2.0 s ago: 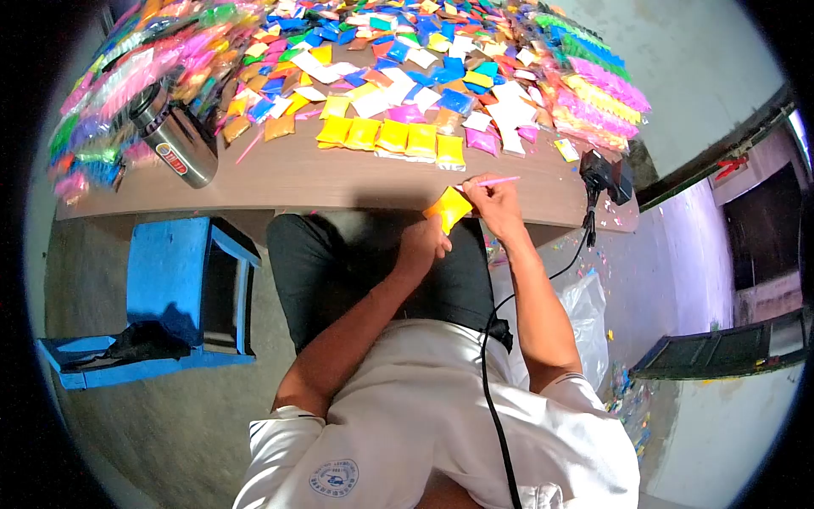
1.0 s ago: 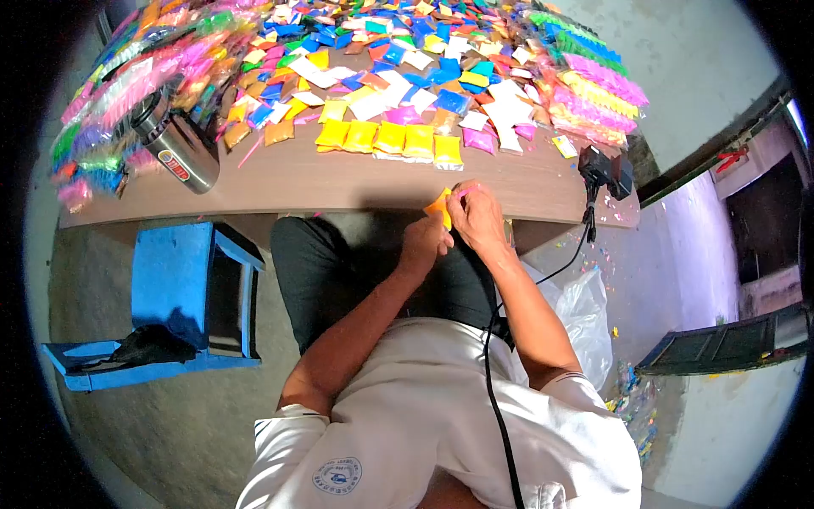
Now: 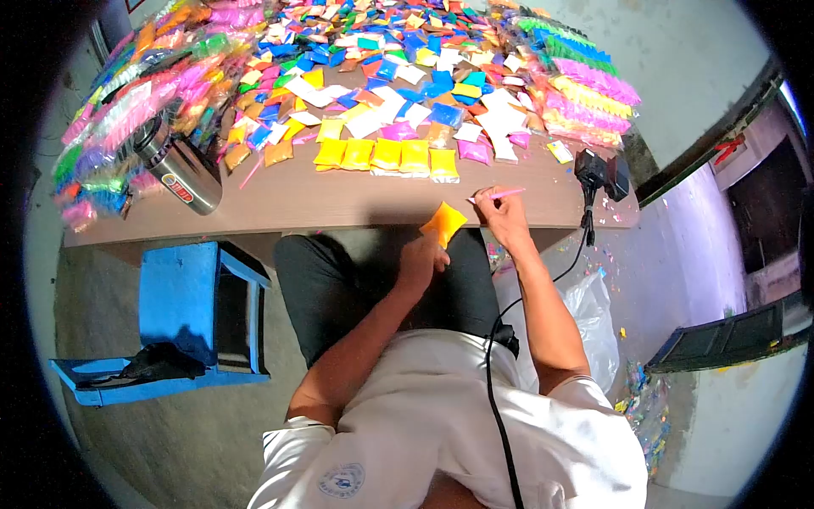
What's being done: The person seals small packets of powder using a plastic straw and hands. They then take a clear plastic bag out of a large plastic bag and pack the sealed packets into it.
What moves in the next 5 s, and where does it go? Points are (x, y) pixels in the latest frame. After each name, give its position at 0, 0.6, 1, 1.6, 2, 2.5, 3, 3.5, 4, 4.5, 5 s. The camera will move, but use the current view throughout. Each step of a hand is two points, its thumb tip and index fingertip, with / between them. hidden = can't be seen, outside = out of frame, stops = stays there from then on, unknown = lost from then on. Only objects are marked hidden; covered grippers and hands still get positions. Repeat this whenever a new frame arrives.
yellow powder packet: (444, 223) (443, 222) (438, 224) (436, 223) (440, 227) (445, 235) (452, 237) (458, 222) (449, 157) (444, 161) (442, 157)
pink plastic straw: (499, 195) (469, 200) (464, 210) (470, 220) (516, 185) (525, 169) stops
left hand: (433, 230)/(441, 257) (436, 224)/(448, 246) (440, 232)/(445, 256) (430, 234)/(435, 261) (428, 236)/(436, 261) (430, 242)/(440, 265) (442, 253)/(452, 272) (441, 257)/(443, 283) (391, 252)/(395, 274) stops
right hand: (477, 200)/(479, 205) (456, 206)/(458, 207) (447, 218)/(453, 214) (453, 223)/(458, 223) (501, 193)/(506, 202) (468, 233)/(465, 259) (457, 235)/(452, 237) (458, 214)/(453, 213) (446, 150)/(453, 157) stops

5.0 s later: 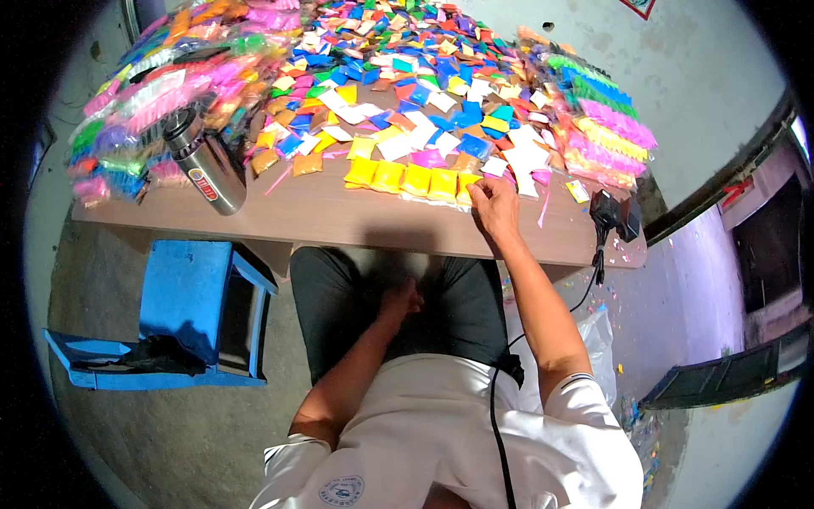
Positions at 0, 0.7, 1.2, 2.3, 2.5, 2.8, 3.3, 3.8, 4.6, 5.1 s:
pink plastic straw: (544, 207) (544, 207) (544, 207) (544, 207) (544, 207) (544, 207) (544, 207) (544, 207) (555, 212) (512, 229)
yellow powder packet: (324, 141) (324, 141) (319, 143) (440, 223) (470, 237) (480, 235) (480, 234) (482, 234) (481, 234) (475, 234)
left hand: (410, 279)/(414, 294) (409, 280)/(413, 292) (386, 278)/(392, 289) (418, 275)/(424, 293) (455, 268)/(459, 291) (468, 257)/(475, 281) (471, 250)/(471, 271) (471, 245)/(471, 270) (462, 245)/(467, 263) (473, 249)/(478, 256)
right hand: (474, 188)/(480, 190) (408, 165)/(409, 162) (328, 142)/(322, 136) (443, 199)/(442, 215) (470, 215)/(476, 228) (494, 210)/(499, 215) (545, 213)/(543, 219) (563, 220)/(562, 225) (543, 222)/(542, 224) (494, 236)/(494, 237)

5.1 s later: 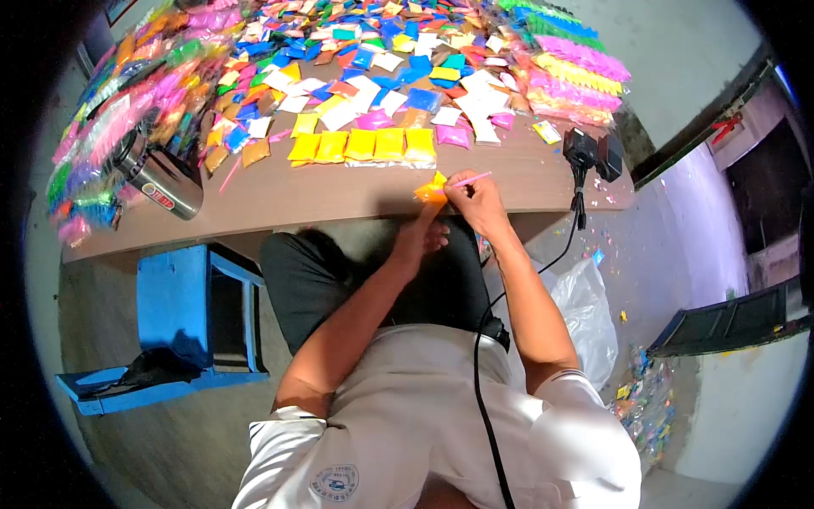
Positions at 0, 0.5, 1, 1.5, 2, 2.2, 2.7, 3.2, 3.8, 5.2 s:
pink plastic straw: (468, 179) (469, 184) (438, 199) (462, 185) (476, 189) (455, 198) (471, 199) (465, 212) (464, 204) (475, 182)
yellow powder packet: (432, 191) (430, 196) (419, 206) (431, 201) (432, 202) (428, 205) (429, 202) (427, 202) (430, 202) (435, 205)
left hand: (430, 207)/(439, 214) (434, 207)/(445, 232) (431, 214)/(442, 239) (428, 212)/(435, 241) (428, 214)/(435, 245) (430, 219)/(434, 248) (426, 217)/(431, 247) (426, 217)/(434, 246) (430, 216)/(436, 247) (432, 219)/(442, 247)
right hand: (449, 189)/(450, 191) (449, 193)/(449, 194) (426, 202)/(427, 199) (448, 185)/(451, 184) (460, 190)/(464, 192) (441, 198)/(444, 198) (451, 199)/(453, 201) (446, 207)/(451, 208) (450, 201)/(455, 201) (454, 190)/(456, 195)

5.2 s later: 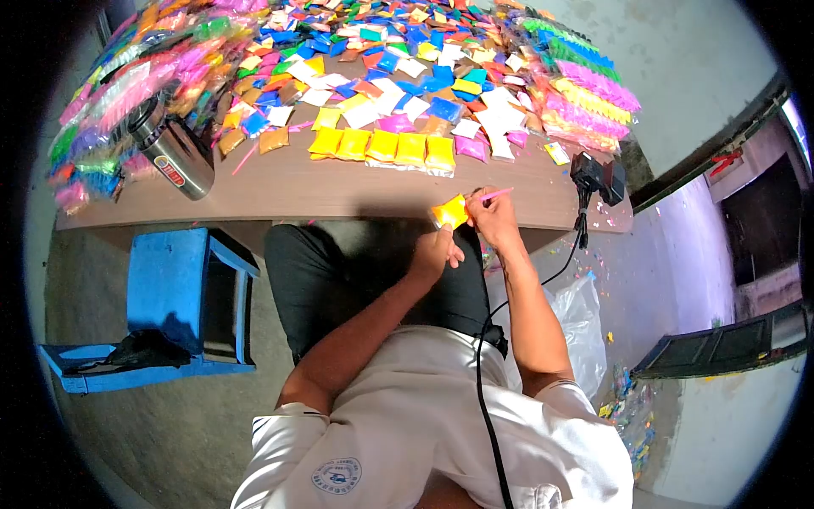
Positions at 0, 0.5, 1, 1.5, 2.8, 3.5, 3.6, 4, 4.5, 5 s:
pink plastic straw: (491, 195) (499, 192) (491, 183) (504, 179) (485, 194) (496, 182) (502, 188) (480, 202) (495, 197) (513, 172)
right hand: (470, 200)/(470, 205) (472, 198)/(472, 201) (465, 192)/(461, 197) (478, 185)/(472, 190) (472, 197)/(475, 196) (474, 186)/(477, 193) (478, 188)/(479, 195) (469, 207)/(472, 210) (473, 198)/(474, 206) (499, 176)/(502, 187)

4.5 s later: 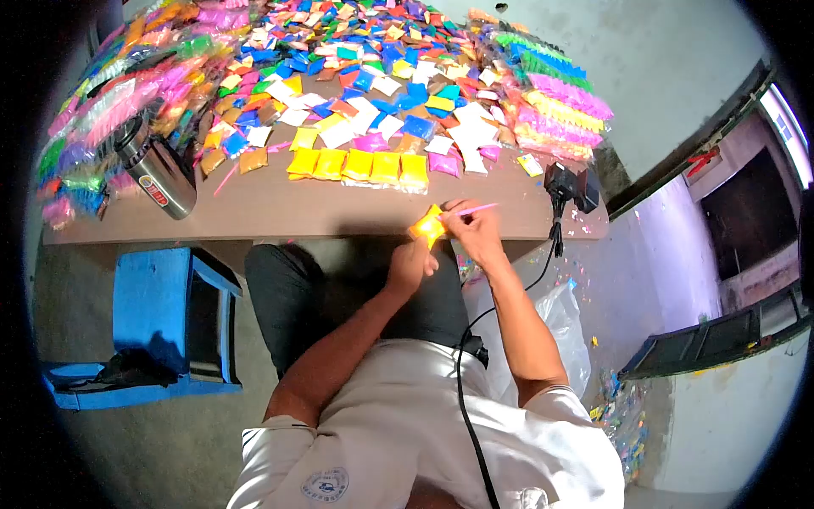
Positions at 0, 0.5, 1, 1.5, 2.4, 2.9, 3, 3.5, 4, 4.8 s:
pink plastic straw: (468, 211) (486, 185) stops
yellow powder packet: (427, 227) (429, 230) (429, 232) (426, 247) (407, 233) (296, 150) (286, 146) (273, 164) stops
yellow powder packet: (212, 139) (212, 139) (212, 139) (212, 139) (212, 139) (212, 139) (212, 139) (212, 139) (212, 139) (420, 171)
left hand: (422, 237)/(424, 264) (420, 238)/(419, 266) (428, 241)/(430, 270) (424, 264)/(425, 290) (392, 271)/(395, 299) (348, 268)/(353, 282) (344, 267)/(350, 285) (350, 268)/(359, 284) (345, 262)/(349, 270) (355, 262)/(362, 275)
right hand: (446, 213)/(447, 221) (472, 191)/(476, 201) (428, 236)/(427, 257) (432, 237)/(420, 243) (406, 237)/(405, 232) (294, 149)/(298, 131) (282, 144)/(287, 130) (275, 153)/(282, 145) (224, 138)/(225, 134) (406, 174)/(416, 159)

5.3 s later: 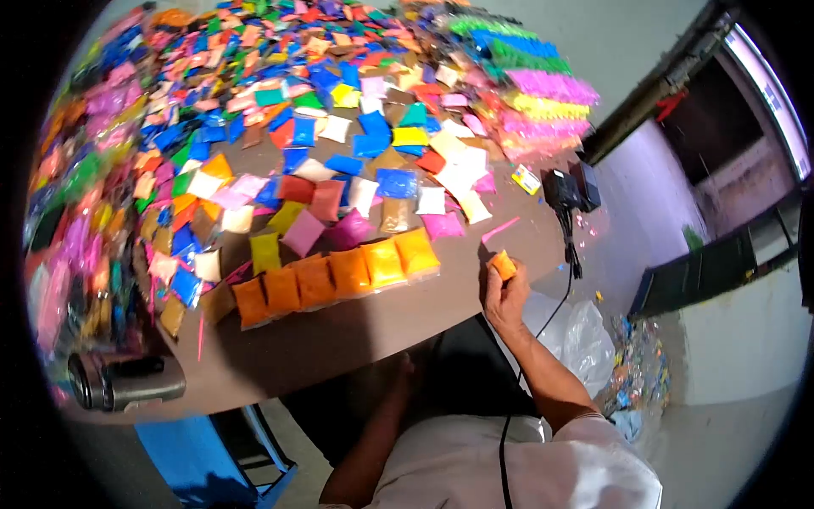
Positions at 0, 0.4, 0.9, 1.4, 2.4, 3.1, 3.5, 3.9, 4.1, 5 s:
yellow powder packet: (502, 265) (495, 266) (491, 266) (470, 311) (430, 333) (422, 329) (428, 332) (436, 342) (441, 348) (447, 362)
left hand: (404, 355)/(410, 372) (441, 365)/(441, 362) (437, 347)/(436, 353) (426, 337)/(451, 356) (426, 348)/(445, 358) (421, 339)/(442, 348) (429, 346)/(450, 353) (440, 356)/(458, 362) (443, 365)/(458, 378) (448, 379)/(460, 386)
right hand: (494, 269)/(501, 260) (486, 270)/(499, 255) (495, 269)/(502, 250) (484, 327)/(478, 305) (466, 295)/(456, 286) (450, 333)/(443, 322) (453, 332)/(447, 320) (462, 346)/(450, 339) (466, 353)/(452, 343) (460, 381)/(447, 376)

